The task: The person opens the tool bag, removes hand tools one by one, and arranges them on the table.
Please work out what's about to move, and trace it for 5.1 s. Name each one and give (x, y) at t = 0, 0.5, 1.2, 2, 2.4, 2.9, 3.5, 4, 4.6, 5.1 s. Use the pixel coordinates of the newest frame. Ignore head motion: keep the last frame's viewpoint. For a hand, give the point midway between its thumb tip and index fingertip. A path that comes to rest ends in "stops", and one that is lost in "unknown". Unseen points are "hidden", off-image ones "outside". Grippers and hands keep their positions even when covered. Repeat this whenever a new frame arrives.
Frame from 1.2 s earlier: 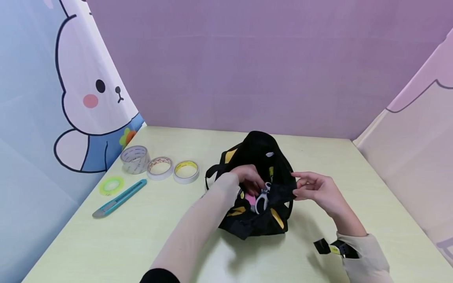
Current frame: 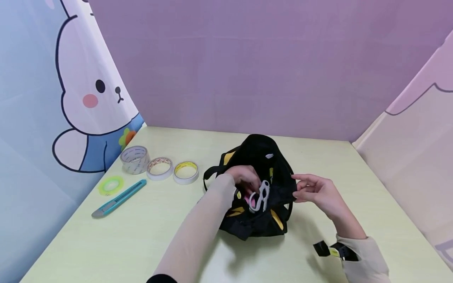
white-handled scissors: (261, 194) (259, 183) (256, 168) (242, 139) (225, 139) (198, 145) (173, 169) (150, 198) (135, 210) (130, 210)
left hand: (258, 192) (253, 184) (249, 169) (235, 139) (218, 139) (191, 145) (165, 169) (143, 198) (127, 209) (119, 209)

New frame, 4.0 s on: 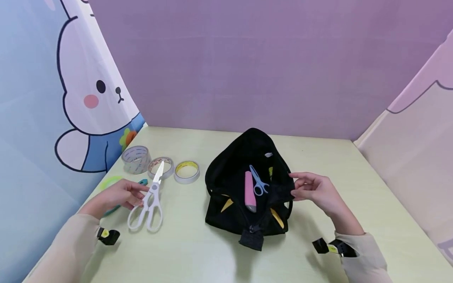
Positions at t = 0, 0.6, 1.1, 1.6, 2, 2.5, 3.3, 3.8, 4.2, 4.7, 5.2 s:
white-handled scissors: (151, 198) (134, 209) (132, 209) (130, 212) (137, 216) (132, 208) (135, 202) stops
left hand: (144, 198) (128, 209) (121, 209) (121, 211) (127, 215) (122, 207) (121, 203) (139, 189) (161, 171) (203, 153) (249, 147)

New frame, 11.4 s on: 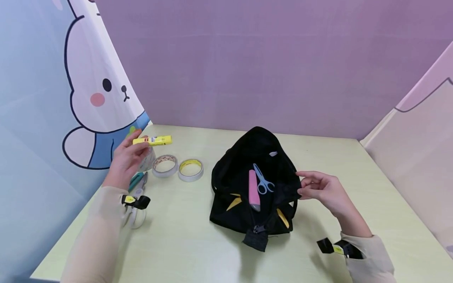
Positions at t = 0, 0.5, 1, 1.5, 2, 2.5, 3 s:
yellow glue stick: (152, 141) (142, 161) (148, 171) (149, 173) (149, 173) (149, 173) hidden
left hand: (143, 135) (135, 150) (144, 162) (148, 163) (137, 152) (144, 127) (187, 106)

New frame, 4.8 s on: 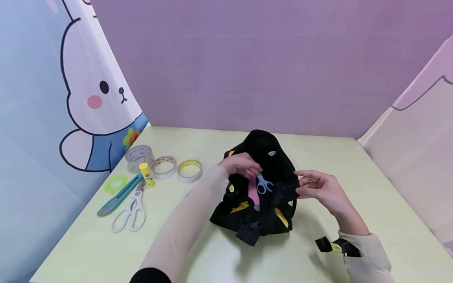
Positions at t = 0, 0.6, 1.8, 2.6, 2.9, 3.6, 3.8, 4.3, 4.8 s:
pink utility knife: (253, 192) (254, 192) (252, 190) (256, 178) (258, 174) (251, 151) (243, 147) (211, 150) (179, 172)
left hand: (259, 173) (253, 184) (252, 183) (257, 172) (259, 165) (250, 141) (242, 137) (209, 139) (177, 160)

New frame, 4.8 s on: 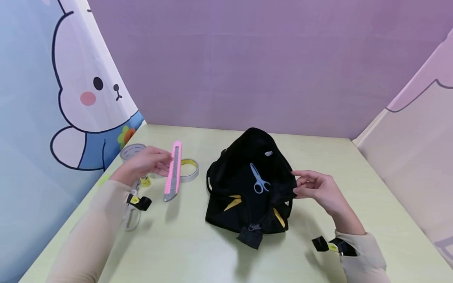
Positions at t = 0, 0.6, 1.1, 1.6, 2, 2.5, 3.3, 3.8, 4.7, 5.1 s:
pink utility knife: (173, 171) (156, 198) (152, 204) (148, 206) (151, 209) stops
left hand: (172, 159) (157, 188) (154, 194) (151, 196) (150, 192) (172, 170) (230, 141) (260, 135) (263, 169) (253, 182)

